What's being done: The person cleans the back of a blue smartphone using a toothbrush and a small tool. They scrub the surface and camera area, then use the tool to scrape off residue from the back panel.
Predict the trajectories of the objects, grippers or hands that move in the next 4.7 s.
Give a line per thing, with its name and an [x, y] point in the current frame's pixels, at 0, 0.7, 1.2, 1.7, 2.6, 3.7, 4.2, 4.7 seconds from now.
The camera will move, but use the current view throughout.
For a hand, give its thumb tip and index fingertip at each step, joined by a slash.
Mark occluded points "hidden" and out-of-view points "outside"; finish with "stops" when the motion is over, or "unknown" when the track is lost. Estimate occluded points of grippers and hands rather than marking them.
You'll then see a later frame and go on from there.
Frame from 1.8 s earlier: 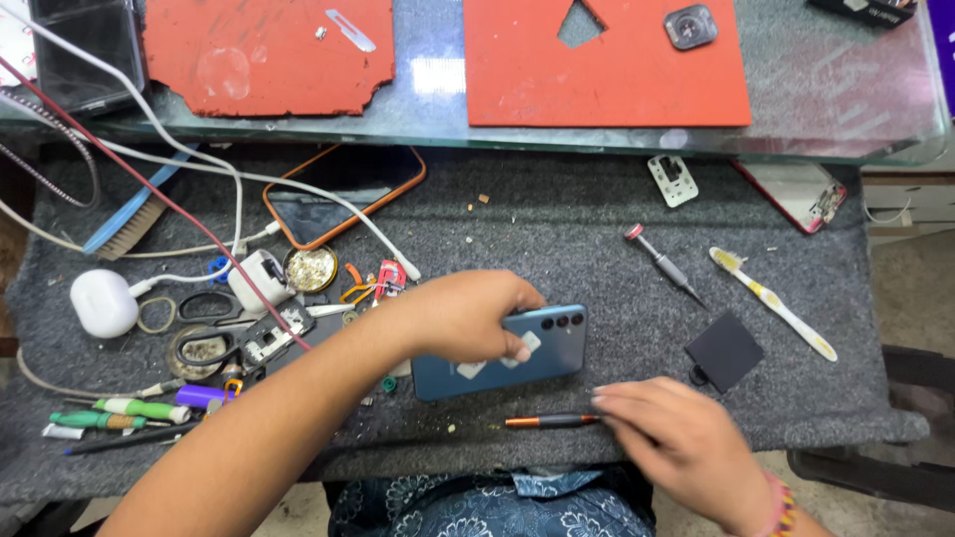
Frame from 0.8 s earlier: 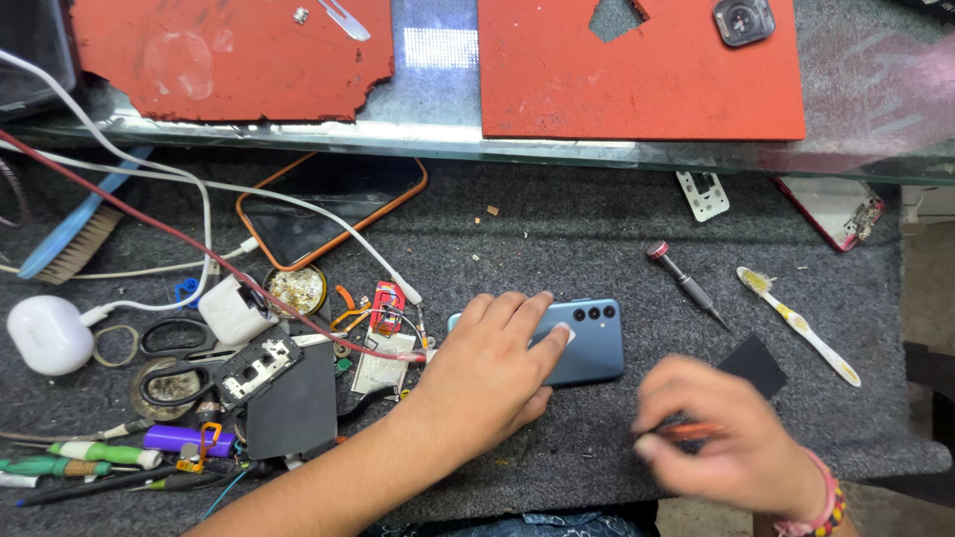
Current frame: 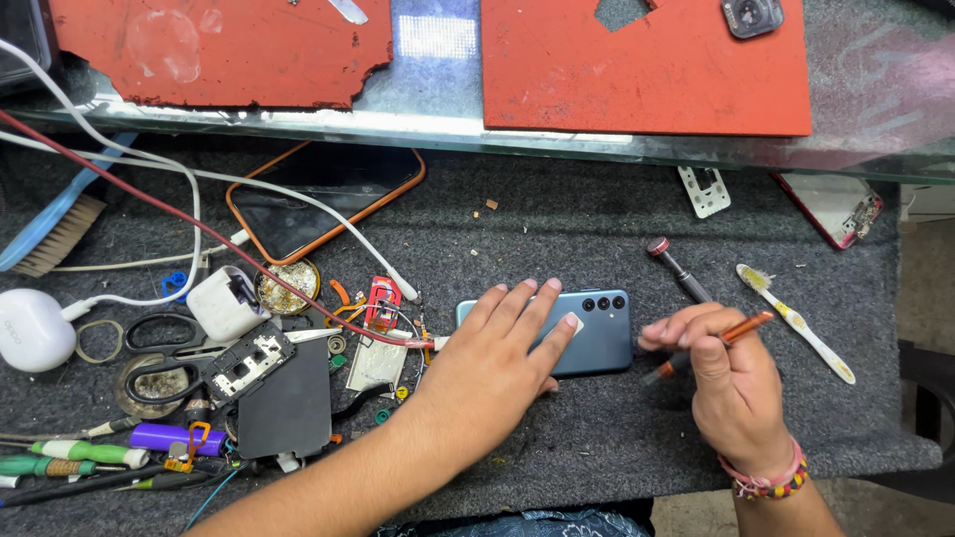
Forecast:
blue smartphone: [543, 334] [543, 334] [543, 334] [543, 334] [543, 334] [539, 314] [514, 319] [527, 335]
orange and black precision screwdriver: [704, 348] [634, 357] [629, 360] [617, 376] [613, 384] [578, 432] stops
left hand: [555, 389]/[568, 318] [546, 395]/[555, 315] [516, 399]/[508, 339] [558, 424]/[543, 337] [553, 415]/[528, 334] [526, 341]/[506, 300] [511, 329]/[518, 309] [515, 385]/[515, 284]
right hand: [697, 341]/[679, 340] [611, 368]/[615, 344] [607, 370]/[608, 341] [590, 385]/[599, 357] [583, 393]/[591, 352] [657, 363]/[668, 348] [638, 372]/[646, 356] [567, 458]/[575, 418]

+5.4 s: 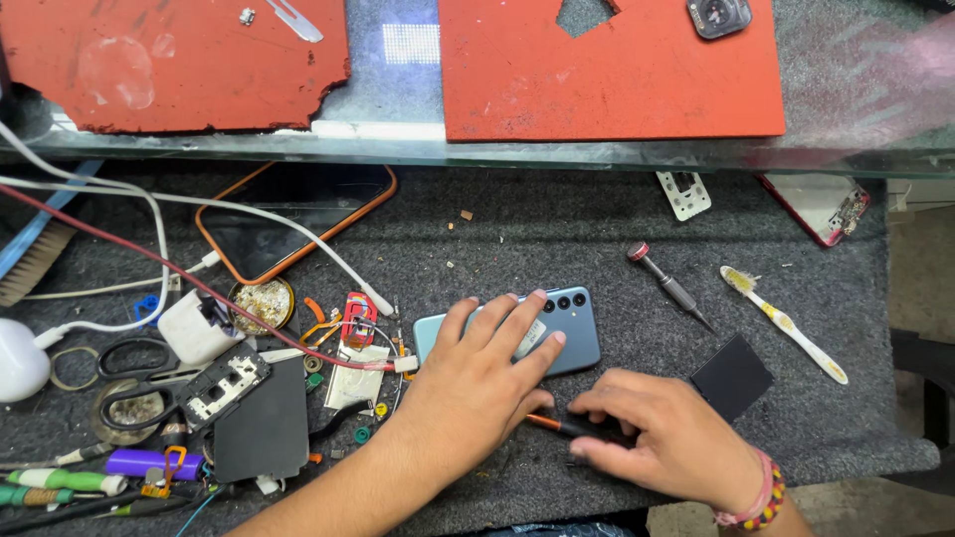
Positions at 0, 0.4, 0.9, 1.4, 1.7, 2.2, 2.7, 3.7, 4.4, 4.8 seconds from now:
blue smartphone: [507, 337] [490, 321] stops
orange and black precision screwdriver: [582, 428] [564, 448] stops
small red circuit board: [358, 319] [358, 319] [358, 319] [358, 319] [358, 319] [358, 319] [358, 319] hidden [362, 324] [338, 313]
left hand: [547, 405]/[559, 338] [538, 387]/[559, 338] [536, 385]/[558, 337] [537, 388]/[558, 341] [536, 388]/[560, 341] [538, 392]/[564, 340] [542, 382]/[562, 328] [567, 404]/[582, 316] [572, 421]/[563, 375] [571, 416]/[573, 342]
right hand: [581, 445]/[579, 409] [607, 345]/[598, 325] [608, 324]/[602, 304] [611, 324]/[599, 302] [611, 324]/[601, 306] [693, 288]/[701, 273] [647, 301]/[652, 289] [351, 346]/[336, 332] [394, 314]/[374, 299] [401, 329]/[389, 313]

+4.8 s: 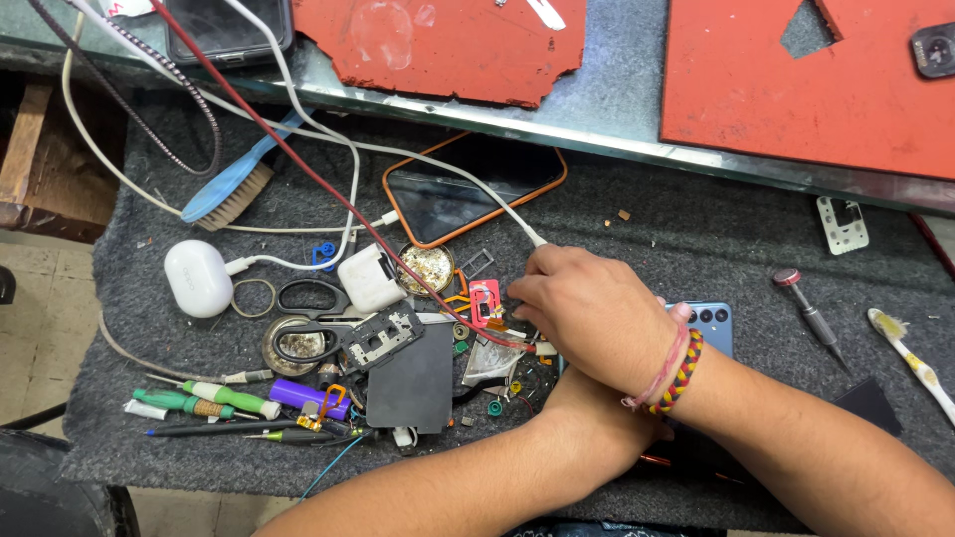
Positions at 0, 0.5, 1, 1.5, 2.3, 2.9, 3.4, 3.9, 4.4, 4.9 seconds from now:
white and yellow toothbrush: [922, 371] [922, 371] [922, 371] [922, 371] [922, 371] [937, 351] [772, 329] [778, 333] [782, 367] [709, 399]
left hand: [663, 435]/[675, 364] [672, 411]/[700, 337] [640, 440]/[670, 350] [636, 411]/[667, 316] [605, 349]/[601, 353] [603, 351]/[591, 347] [634, 381]/[649, 325] [631, 386]/[647, 333] [633, 375]/[654, 311] [563, 316]/[580, 301]
right hand: [530, 316]/[518, 300] [521, 325]/[525, 316] [718, 323]/[716, 317] [722, 318]/[721, 311] [854, 401]/[874, 379] [911, 366]/[921, 352] [724, 382]/[707, 340] [725, 375]/[711, 335] [730, 403]/[710, 361] [659, 436]/[631, 397]

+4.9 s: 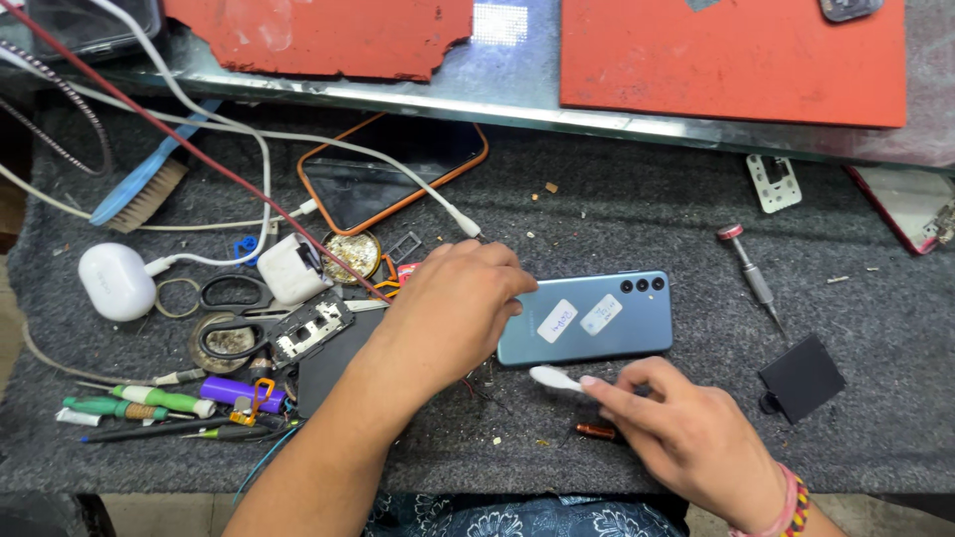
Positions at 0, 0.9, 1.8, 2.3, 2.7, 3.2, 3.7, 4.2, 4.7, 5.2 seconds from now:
white and yellow toothbrush: [627, 397] [688, 369] [712, 360] stops
left hand: [509, 307]/[527, 290] [540, 309]/[558, 288] [550, 314]/[556, 310] [546, 314]/[550, 306] [547, 319]/[552, 314] [546, 306]/[551, 293] [536, 312]/[535, 285] [531, 312]/[536, 280] [542, 314]/[531, 286] [541, 315]/[534, 286]
right hand: [617, 421]/[586, 384] [694, 385]/[684, 350] [617, 437]/[600, 397] [616, 434]/[599, 394] [615, 434]/[598, 393] [617, 432]/[600, 392] [572, 338]/[574, 306] [564, 319]/[559, 301] [569, 326]/[580, 306] [567, 329]/[565, 310]

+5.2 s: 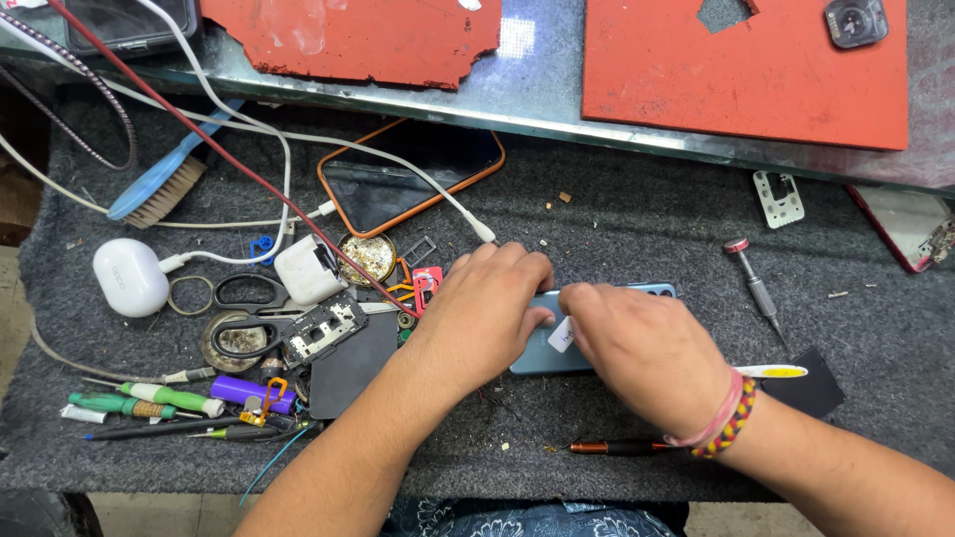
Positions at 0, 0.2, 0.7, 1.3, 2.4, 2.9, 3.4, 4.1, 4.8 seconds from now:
steel scalpel blade: hidden outside outside outside outside outside outside [548, 174] [642, 334]
left hand: [547, 316]/[541, 288] [540, 313]/[542, 285] [550, 318]/[539, 294] [552, 320]/[540, 296] [576, 336]/[580, 333] [575, 333]/[576, 327] [575, 332]/[573, 327] [583, 352]/[593, 323] [578, 361]/[591, 332]
right hand: [573, 329]/[572, 311] [570, 328]/[565, 304] [577, 339]/[587, 318] [580, 335]/[582, 318] [485, 37]/[500, 30] [462, 6]/[489, 14] [474, 8]/[492, 12] [473, 69]/[471, 55] [663, 365]/[644, 337]

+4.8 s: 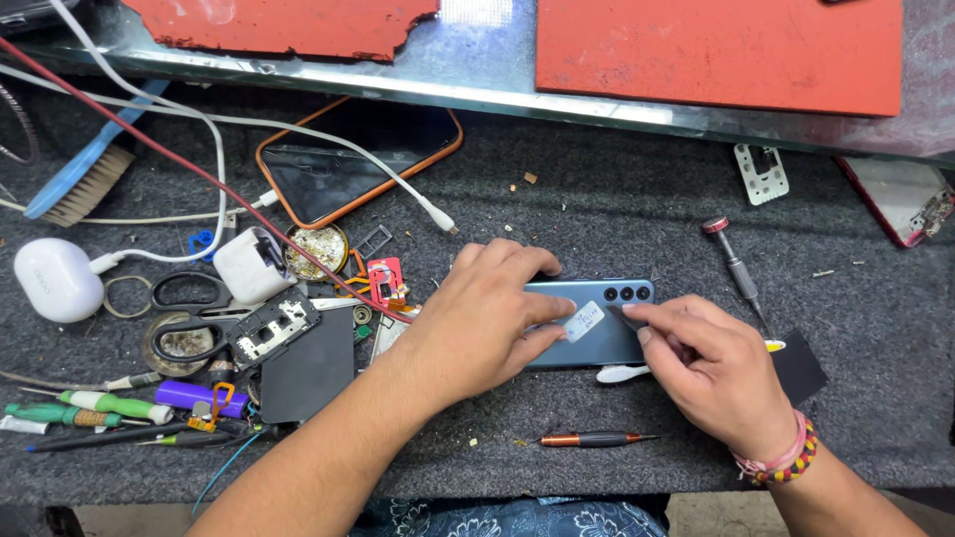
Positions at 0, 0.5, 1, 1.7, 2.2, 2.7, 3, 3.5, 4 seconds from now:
steel scalpel blade: [627, 310] [617, 321] [608, 326] [608, 325] [609, 326] [608, 321] [606, 322] [606, 316] [606, 307]
right hand: [648, 341]/[629, 313] [634, 341]/[621, 316] [617, 345]/[611, 320] [618, 346]/[612, 321] [620, 344]/[614, 318] [617, 339]/[607, 314] [620, 340]/[609, 317] [621, 334]/[611, 319] [617, 327]/[607, 303]

